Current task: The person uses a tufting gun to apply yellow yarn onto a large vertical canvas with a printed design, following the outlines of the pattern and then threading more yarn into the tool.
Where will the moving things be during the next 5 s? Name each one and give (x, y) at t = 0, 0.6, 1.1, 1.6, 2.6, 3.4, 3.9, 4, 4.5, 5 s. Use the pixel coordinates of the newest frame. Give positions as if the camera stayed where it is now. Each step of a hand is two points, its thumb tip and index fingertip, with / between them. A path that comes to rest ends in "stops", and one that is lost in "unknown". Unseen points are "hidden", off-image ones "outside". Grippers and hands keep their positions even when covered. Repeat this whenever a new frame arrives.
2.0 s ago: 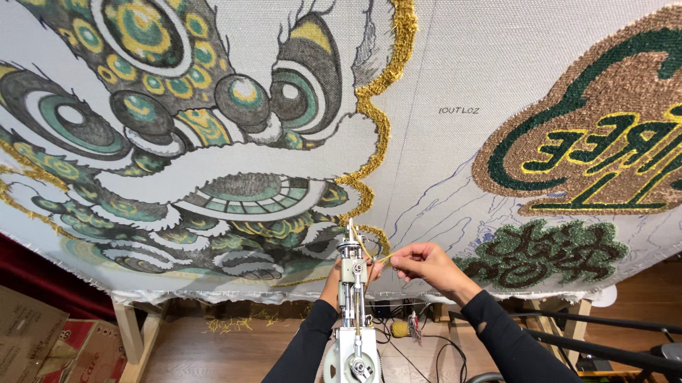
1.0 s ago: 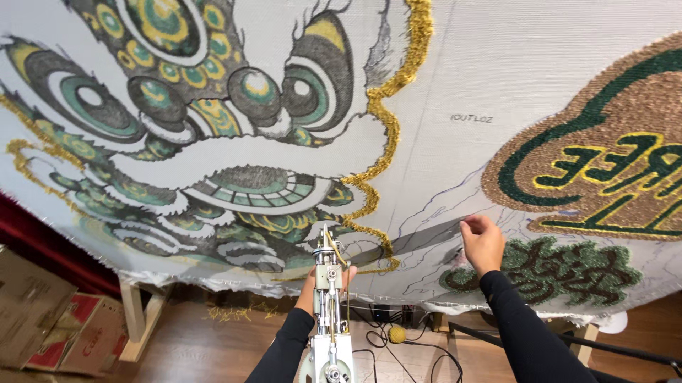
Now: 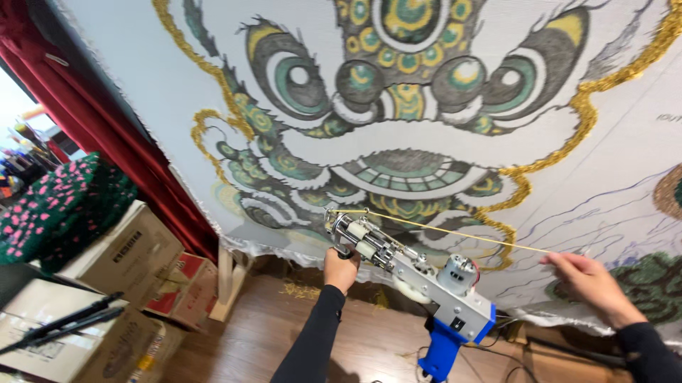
silver and blue tufting gun: (432, 293) (397, 291) (380, 281) (388, 286) (350, 239) (316, 200) (307, 193) (296, 192) (285, 193) (284, 193)
yellow yarn strand: (469, 236) (482, 239) (484, 239) (469, 251) hidden hidden hidden hidden (308, 234) (308, 234)
left hand: (358, 253)/(357, 259) (323, 256)/(317, 258) (309, 248)/(303, 253) (315, 254)/(314, 243) (293, 205)/(294, 205) (265, 183)/(268, 184) (253, 181)/(255, 183) (254, 180)/(256, 183) (264, 169)/(265, 171) (285, 164)/(285, 168)
right hand: (554, 259)/(542, 266) (569, 253)/(559, 265) (562, 262)/(552, 274) (444, 255)/(444, 254) (355, 243)/(358, 240) (324, 227)/(330, 227) (296, 193)/(259, 206) (301, 202)/(295, 216) (261, 211)/(264, 213) (245, 206)/(252, 204)

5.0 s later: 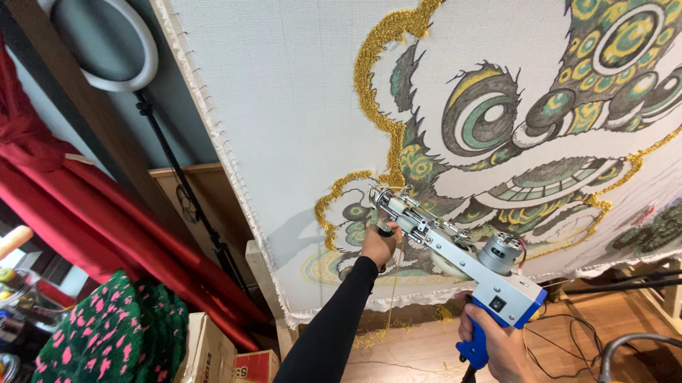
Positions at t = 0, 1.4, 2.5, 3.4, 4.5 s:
silver and blue tufting gun: (467, 266) (426, 246) (438, 240) (461, 263) (434, 237)
left hand: (400, 228)/(399, 231) (375, 213)/(363, 221) (386, 212)/(381, 211) (402, 233)/(403, 232) (384, 210)/(374, 218)
right hand: (468, 306)/(460, 299) (414, 273)/(413, 266) (431, 276)/(424, 270) (461, 300)/(448, 289) (424, 268)/(420, 267)

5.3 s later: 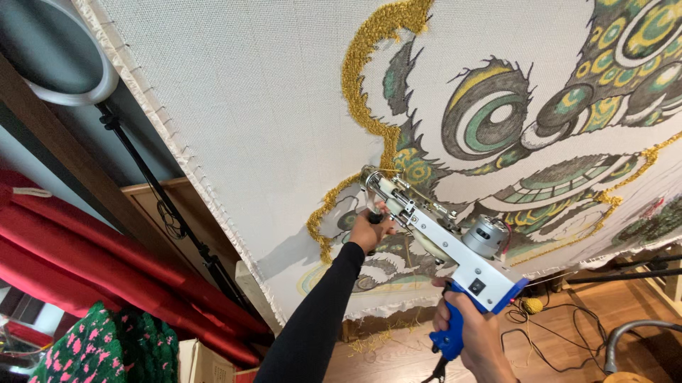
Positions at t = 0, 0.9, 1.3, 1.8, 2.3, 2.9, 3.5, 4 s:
silver and blue tufting gun: (450, 250) (471, 267) (467, 264) (450, 257) (435, 248) (448, 246) (495, 262) (476, 263)
left hand: (393, 218)/(387, 214) (409, 241)/(403, 237) (405, 242)/(399, 234) (396, 229)/(392, 228) (384, 217)/(379, 221) (392, 218)/(386, 215) (417, 231)/(415, 235) (405, 241)/(407, 243)
right hand: (449, 294)/(436, 284) (478, 318)/(459, 303) (474, 313)/(454, 300) (454, 301)/(442, 284) (432, 287)/(428, 285) (444, 291)/(436, 277) (504, 320)/(479, 300) (487, 315)/(465, 299)

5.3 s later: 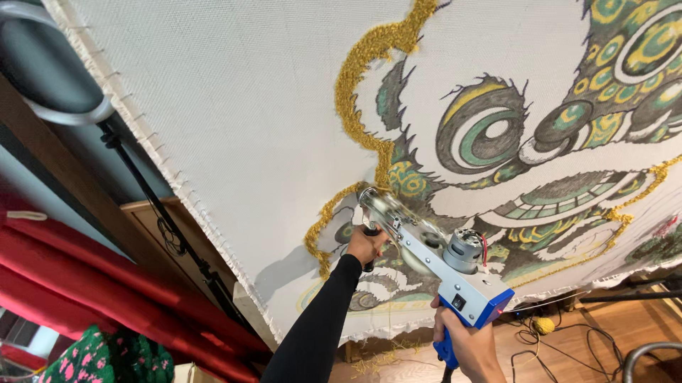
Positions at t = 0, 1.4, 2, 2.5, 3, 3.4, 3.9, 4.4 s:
silver and blue tufting gun: (439, 266) (474, 283) (462, 269) (441, 260) (444, 257) (461, 263) (482, 276) (495, 282)
left hand: (388, 231)/(382, 236) (408, 255)/(400, 251) (404, 248)/(400, 243) (388, 229)/(384, 226) (388, 220)/(381, 222) (401, 236)/(394, 234) (414, 247)/(411, 244) (423, 248)/(411, 248)
right hand: (441, 311)/(437, 305) (490, 343)/(469, 317) (474, 325)/(458, 303) (443, 305)/(438, 299) (445, 303)/(440, 297) (469, 316)/(457, 300) (502, 337)/(480, 313) (520, 354)/(494, 323)

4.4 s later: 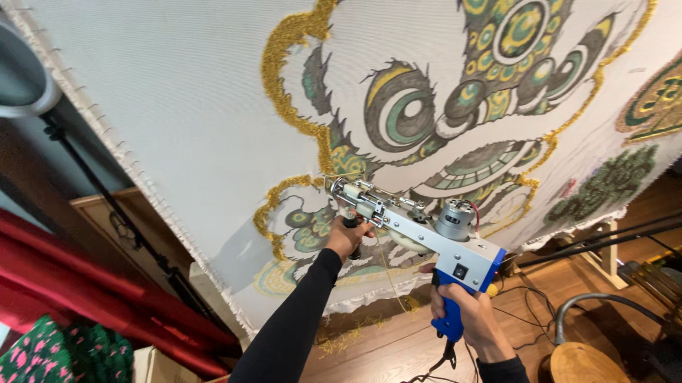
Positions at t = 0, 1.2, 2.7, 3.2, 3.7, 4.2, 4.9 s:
silver and blue tufting gun: (428, 240) (424, 248) (415, 244) (406, 245) (390, 242) (387, 236) (427, 247)
left hand: (371, 223)/(362, 224) (367, 233)/(364, 230) (361, 232)/(358, 228) (357, 229)/(352, 225) (348, 218)/(345, 221) (347, 209)/(341, 214) (367, 221)/(366, 223)
right hand: (443, 290)/(424, 271) (438, 295)/(419, 278) (420, 287)/(404, 272) (408, 284)/(396, 267) (390, 275)/(384, 267) (387, 271)/(383, 264) (433, 290)/(416, 272)

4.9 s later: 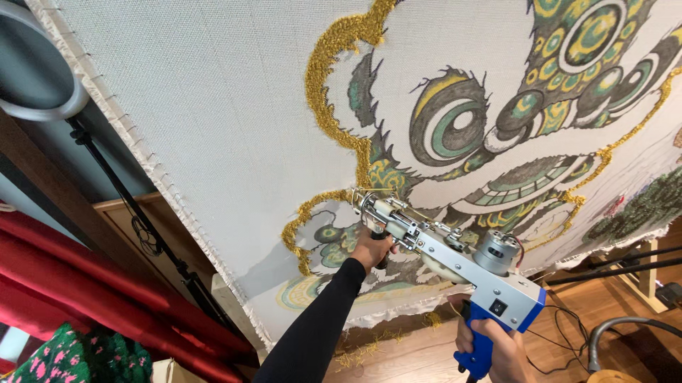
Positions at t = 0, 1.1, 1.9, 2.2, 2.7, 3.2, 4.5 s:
silver and blue tufting gun: (464, 270) (490, 282) (485, 281) (424, 270) (322, 285) (322, 314) (460, 276)
yellow yarn strand: (448, 298) (448, 298) (424, 295) (504, 340) (474, 323) (605, 175) hidden
left hand: (394, 236)/(393, 238) (415, 247)/(416, 246) (410, 260)/(409, 266) (347, 259)/(343, 254) (263, 289)/(262, 294) (265, 303)/(263, 301) (379, 253)/(376, 248)
right hand: (475, 324)/(452, 300) (511, 340)/(484, 311) (431, 308)/(434, 303) (516, 352)/(514, 346) (635, 258)/(625, 234) (629, 60)/(565, 88) (471, 313)/(460, 311)

